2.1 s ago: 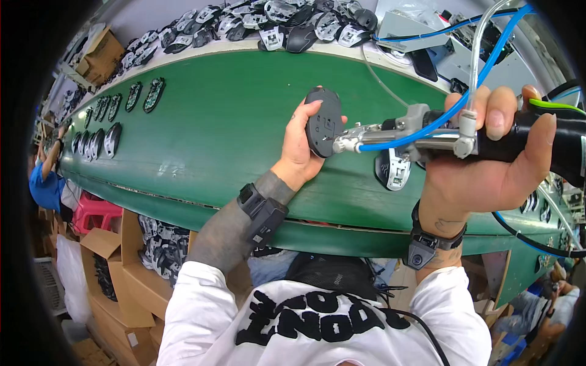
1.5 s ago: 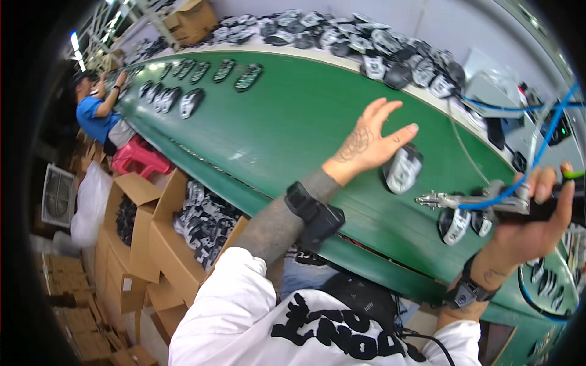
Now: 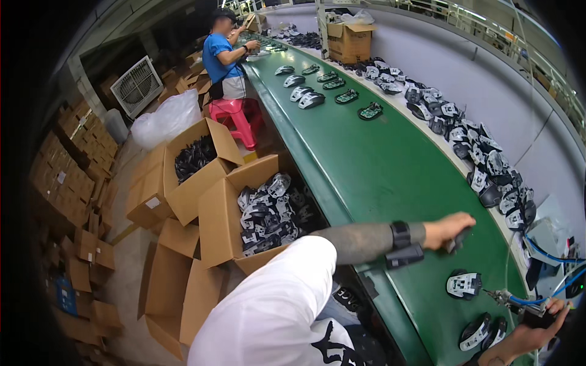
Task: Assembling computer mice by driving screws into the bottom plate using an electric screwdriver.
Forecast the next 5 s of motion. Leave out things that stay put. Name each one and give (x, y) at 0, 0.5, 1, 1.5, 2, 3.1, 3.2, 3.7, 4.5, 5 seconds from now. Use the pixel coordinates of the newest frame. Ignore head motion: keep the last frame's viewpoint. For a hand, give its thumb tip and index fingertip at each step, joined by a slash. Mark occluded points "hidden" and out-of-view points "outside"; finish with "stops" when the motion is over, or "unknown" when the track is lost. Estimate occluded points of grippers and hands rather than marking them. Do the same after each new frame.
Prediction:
electric screwdriver: (536, 313) (551, 324) (548, 325) (548, 320) (548, 319) (541, 315) (539, 322) stops
black and silver mouse: (457, 238) (486, 282) (482, 288) (484, 277) (484, 281) (479, 257) (472, 254) (476, 268) (461, 273) (461, 273)
black and silver mouse: (311, 100) (311, 100) (311, 100) (311, 100) (311, 100) (311, 100) (311, 100) (311, 100) (311, 100) (342, 109)
left hand: (474, 218)/(473, 221) (480, 271)/(489, 266) (479, 274)/(485, 283) (477, 261)/(487, 257) (479, 266)/(490, 261) (479, 241)/(485, 234) (474, 240)/(477, 232) (480, 252)/(486, 249) (351, 123)/(339, 104) (349, 116)/(338, 101)

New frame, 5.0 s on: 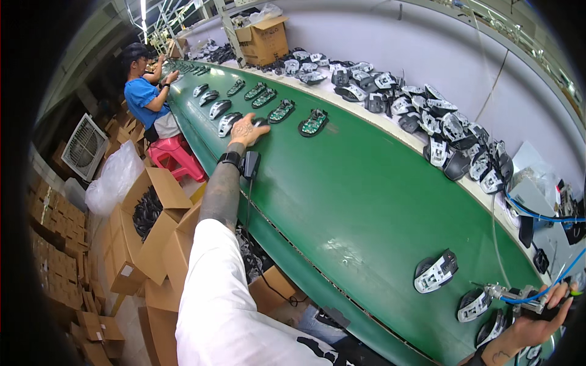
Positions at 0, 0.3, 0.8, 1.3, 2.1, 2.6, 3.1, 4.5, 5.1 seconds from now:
electric screwdriver: (538, 307) (540, 305) (539, 305) (539, 297) (545, 298) (544, 316) (551, 324) (551, 316) (537, 327)
black and silver mouse: (257, 124) (314, 114) (321, 125) (343, 159) (447, 270) (457, 284) (460, 292) (457, 284) (449, 258)
left hand: (267, 128)/(254, 115) (324, 119)/(314, 102) (330, 131)/(324, 115) (355, 168)/(351, 148) (466, 254)/(466, 245) (468, 269)/(473, 251) (461, 270)/(471, 258) (459, 260)/(471, 251) (446, 231)/(456, 223)
right hand: (564, 301)/(567, 286) (565, 296)/(568, 280) (567, 298)/(569, 285) (564, 288)/(566, 270) (565, 296)/(574, 270) unknown

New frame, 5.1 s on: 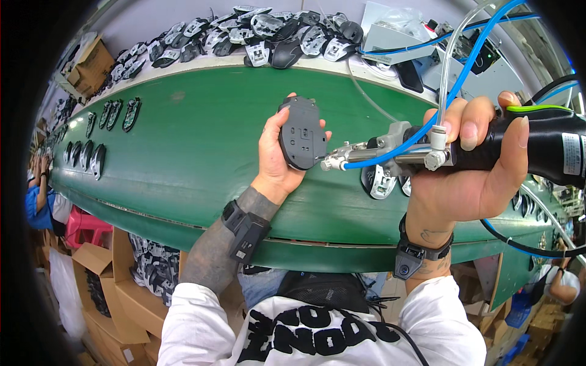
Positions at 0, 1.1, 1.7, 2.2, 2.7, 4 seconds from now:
electric screwdriver: (476, 146) (494, 156) (469, 156) (487, 135) (458, 125) hidden
black and silver mouse: (301, 133) (300, 138) (310, 137) (315, 135) (319, 145) (319, 145)
black and silver mouse: (99, 160) (99, 160) (99, 160) (99, 160) (99, 160) (157, 118)
left hand: (284, 110)/(299, 97) (289, 113)/(297, 110) (295, 116)/(309, 108) (327, 149)/(314, 113) (192, 128)/(177, 111) (179, 116)/(170, 107)
right hand: (528, 133)/(500, 93) (542, 145)/(520, 105) (513, 139)/(491, 93) (528, 115)/(517, 91) (500, 101)/(486, 82) unknown

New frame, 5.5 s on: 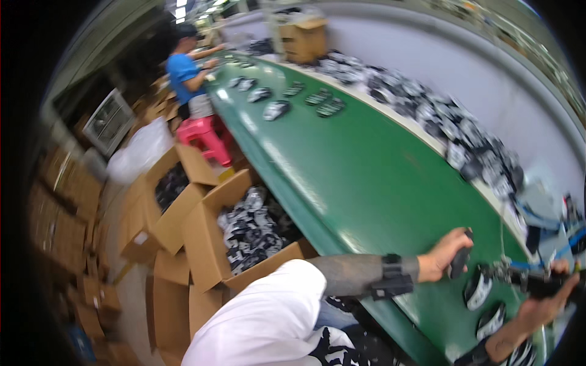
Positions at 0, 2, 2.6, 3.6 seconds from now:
electric screwdriver: (542, 284) (536, 287) (555, 293) (543, 291)
black and silver mouse: (461, 253) (459, 256) (453, 258) (448, 235)
left hand: (469, 239)/(470, 232) (468, 243)/(474, 234) (463, 242)/(476, 237) (455, 218)/(466, 213)
right hand: (573, 277)/(571, 258) (568, 287)/(567, 280) unknown

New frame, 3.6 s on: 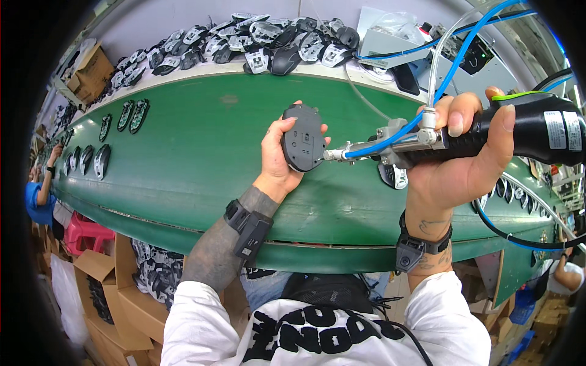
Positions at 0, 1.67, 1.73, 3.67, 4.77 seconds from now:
electric screwdriver: (467, 137) (439, 125) (443, 124) (447, 54) (493, 142)
black and silver mouse: (303, 137) (383, 162) stops
black and silver mouse: (102, 160) (102, 160) (102, 160) (185, 127) (200, 121)
left hand: (290, 119)/(305, 104) (230, 109)/(213, 97) (194, 113)/(176, 104) (197, 126)/(191, 107) (224, 123)/(217, 105)
right hand: (513, 117)/(485, 86) (474, 104)/(458, 82) (476, 106)/(462, 83) (411, 60)/(416, 55) (453, 158)/(482, 148)

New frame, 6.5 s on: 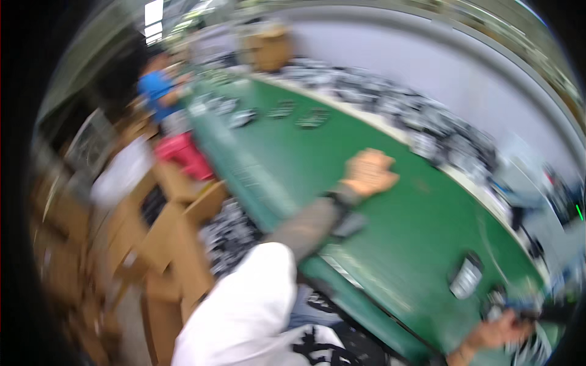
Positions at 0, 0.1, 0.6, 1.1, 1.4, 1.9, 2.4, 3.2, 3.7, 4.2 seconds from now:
electric screwdriver: (545, 314) (533, 299) (549, 287) (541, 269) (565, 273) (543, 272) (540, 285) (539, 294) (533, 282) (535, 300)
black and silver mouse: (377, 167) (372, 176) (359, 179) (355, 193) (412, 219) (426, 249) (432, 266) (430, 253) (430, 260) (424, 236)
left hand: (387, 176)/(382, 166) (383, 184)/(378, 171) (371, 192)/(368, 167) (363, 199)/(371, 182) (421, 201)/(430, 201) (433, 235)/(441, 230) (440, 252)/(450, 244) (436, 238)/(445, 230) (434, 244)/(448, 236) (428, 219)/(434, 211)
right hand: (507, 309)/(522, 306) (511, 301)/(536, 307) (512, 292)/(535, 295) (506, 281)/(532, 271) (559, 267)/(567, 261) (535, 258)/(525, 259) (560, 267)/(560, 261) (563, 277)/(556, 278) (554, 266)/(557, 259) (559, 287)/(559, 273)

